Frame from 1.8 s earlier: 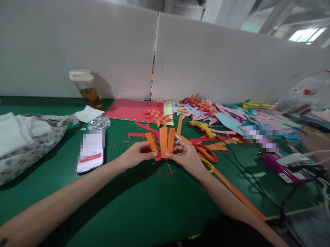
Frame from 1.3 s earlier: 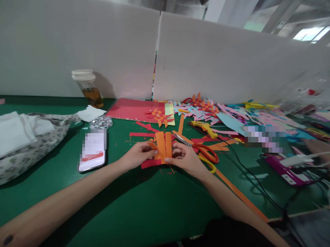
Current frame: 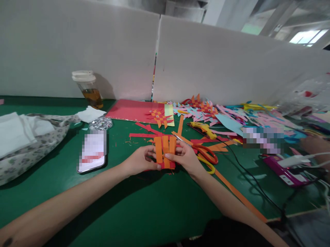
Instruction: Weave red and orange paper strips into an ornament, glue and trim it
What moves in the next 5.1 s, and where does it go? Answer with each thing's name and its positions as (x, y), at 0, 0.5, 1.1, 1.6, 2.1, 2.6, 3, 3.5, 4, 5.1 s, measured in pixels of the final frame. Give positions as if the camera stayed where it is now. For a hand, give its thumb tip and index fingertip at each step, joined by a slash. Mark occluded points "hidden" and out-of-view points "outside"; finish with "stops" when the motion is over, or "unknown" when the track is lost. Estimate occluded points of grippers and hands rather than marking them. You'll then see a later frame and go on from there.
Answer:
woven orange and red paper strips: (165, 152) (166, 154) (164, 154) (165, 154) (165, 161) (163, 159) (153, 150) (149, 168) (157, 157) (157, 151)
left hand: (163, 169)/(164, 154) (163, 168)/(165, 161) (161, 169)/(164, 165) (162, 169)/(167, 156) (157, 174)/(162, 139) (154, 172)/(162, 134) (146, 162)/(155, 129) (137, 170)/(157, 131) (148, 141)/(151, 118) (155, 143)/(149, 142)
right hand: (166, 155)/(168, 143) (166, 155)/(167, 143) (167, 155)/(169, 144) (168, 156)/(163, 146) (173, 145)/(184, 129) (164, 152)/(172, 132) (156, 156)/(152, 154) (143, 171)/(146, 166) (151, 147)/(153, 151) (152, 148)/(156, 143)

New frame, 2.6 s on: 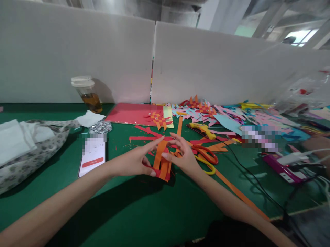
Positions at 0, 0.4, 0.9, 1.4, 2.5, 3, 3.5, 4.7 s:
woven orange and red paper strips: (163, 161) (153, 153) (150, 171) (157, 159) (157, 153) (162, 149) stops
left hand: (155, 174)/(161, 137) (147, 164)/(154, 131) (138, 173)/(157, 133) (148, 144)/(150, 121) (154, 145)/(149, 144) (154, 144)/(151, 142) (152, 143)/(149, 141) (155, 147)/(153, 144)
right hand: (164, 154)/(171, 134) (156, 158)/(152, 156) (143, 174)/(146, 169) (151, 150)/(153, 153) (152, 151)/(156, 145) (156, 146)/(160, 139) (159, 144)/(163, 136) (158, 144)/(161, 136)

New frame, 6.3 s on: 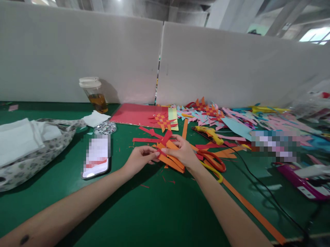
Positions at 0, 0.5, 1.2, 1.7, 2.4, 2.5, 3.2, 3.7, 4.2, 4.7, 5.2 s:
woven orange and red paper strips: (169, 154) (170, 155) (169, 157) (168, 156) (169, 157) (168, 157) (169, 158) (169, 160) (170, 162) (166, 160) (157, 147)
left hand: (161, 153)/(159, 153) (161, 155)/(159, 155) (159, 152)/(158, 154) (159, 152)/(159, 154) (160, 153)/(159, 154) (160, 152)/(159, 152) (159, 152)/(159, 151) (160, 153)/(160, 152) (160, 153)/(162, 153) (158, 151)/(158, 153) (147, 142)/(147, 142)
right hand: (163, 150)/(167, 139) (163, 154)/(165, 141) (168, 144)/(168, 139) (169, 145)/(171, 142) (166, 149)/(167, 148) (166, 150)/(166, 149) (167, 151)/(167, 147) (163, 158)/(163, 157) (164, 160)/(170, 162) (162, 158)/(165, 162) (170, 143)/(171, 146)

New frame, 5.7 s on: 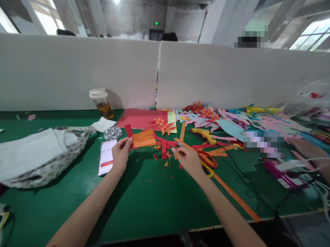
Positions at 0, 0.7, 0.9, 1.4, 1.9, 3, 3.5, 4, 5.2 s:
woven orange and red paper strips: (141, 139) (170, 145) (152, 139) (147, 140) (139, 137) (141, 138) (140, 137) (139, 137) (174, 173)
red paper strip: (164, 149) (164, 152) (164, 153) (169, 144) (134, 182) (176, 157) (136, 178) (131, 170) (196, 160)
left hand: (132, 140)/(131, 140) (155, 136)/(154, 138) (143, 138)/(142, 139) (137, 140)/(136, 140) (130, 137)/(131, 138) (132, 138)/(132, 139) (132, 138)/(132, 139) (131, 138)/(131, 139) (163, 157)/(162, 160)
right hand: (173, 150)/(178, 159) (165, 155)/(164, 151) (160, 153)/(168, 150) (174, 150)/(177, 151) (144, 185)/(146, 189) (178, 167)/(178, 171) (149, 176)/(149, 175) (142, 174)/(140, 173) (192, 158)/(190, 156)

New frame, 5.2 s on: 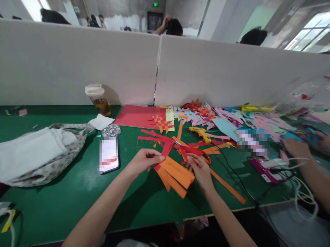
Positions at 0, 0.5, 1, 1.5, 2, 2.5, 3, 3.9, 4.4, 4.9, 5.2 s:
woven orange and red paper strips: (172, 172) (162, 167) (163, 166) (164, 163) (164, 163) (163, 163) (161, 162) (164, 159) stops
red paper strip: (193, 158) (192, 161) (191, 162) (195, 162) (191, 161) (181, 159) (184, 171) (188, 181) (191, 185) (189, 185) (183, 182)
left hand: (163, 158)/(162, 159) (157, 157)/(156, 159) (157, 158)/(155, 158) (156, 156)/(155, 153) (154, 166)/(158, 162) (153, 170)/(158, 166) (153, 170)/(158, 166) (155, 172)/(159, 165) (155, 173)/(159, 164) (154, 172)/(159, 162) (156, 175)/(162, 162)
right hand: (189, 157)/(187, 154) (188, 159)/(189, 158) (187, 161)/(189, 161) (197, 162)/(199, 159) (189, 160)/(192, 158) (164, 156)/(169, 158) (161, 162)/(164, 160) (166, 167)/(166, 159) (169, 170)/(168, 163) (168, 172)/(169, 165) (165, 173)/(164, 167)

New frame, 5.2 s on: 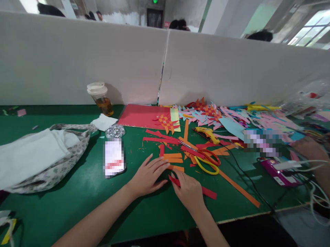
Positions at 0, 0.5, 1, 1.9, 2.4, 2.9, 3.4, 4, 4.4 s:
red paper strip: (194, 187) (170, 172) (192, 151) (194, 153) (181, 154) (187, 154) (185, 154) (179, 156) (168, 163)
left hand: (166, 180)/(171, 166) (157, 166)/(159, 165) (167, 173)/(163, 161) (165, 160)/(163, 161) (161, 159)/(159, 161) (159, 159)/(160, 161) stops
right hand: (174, 177)/(173, 170) (175, 177)/(171, 172) (194, 162)/(195, 152) (193, 165)/(192, 158) (186, 167)/(180, 159) (179, 160)/(184, 159) (179, 158)/(183, 162) (180, 162)/(178, 155) (171, 165)/(172, 159)

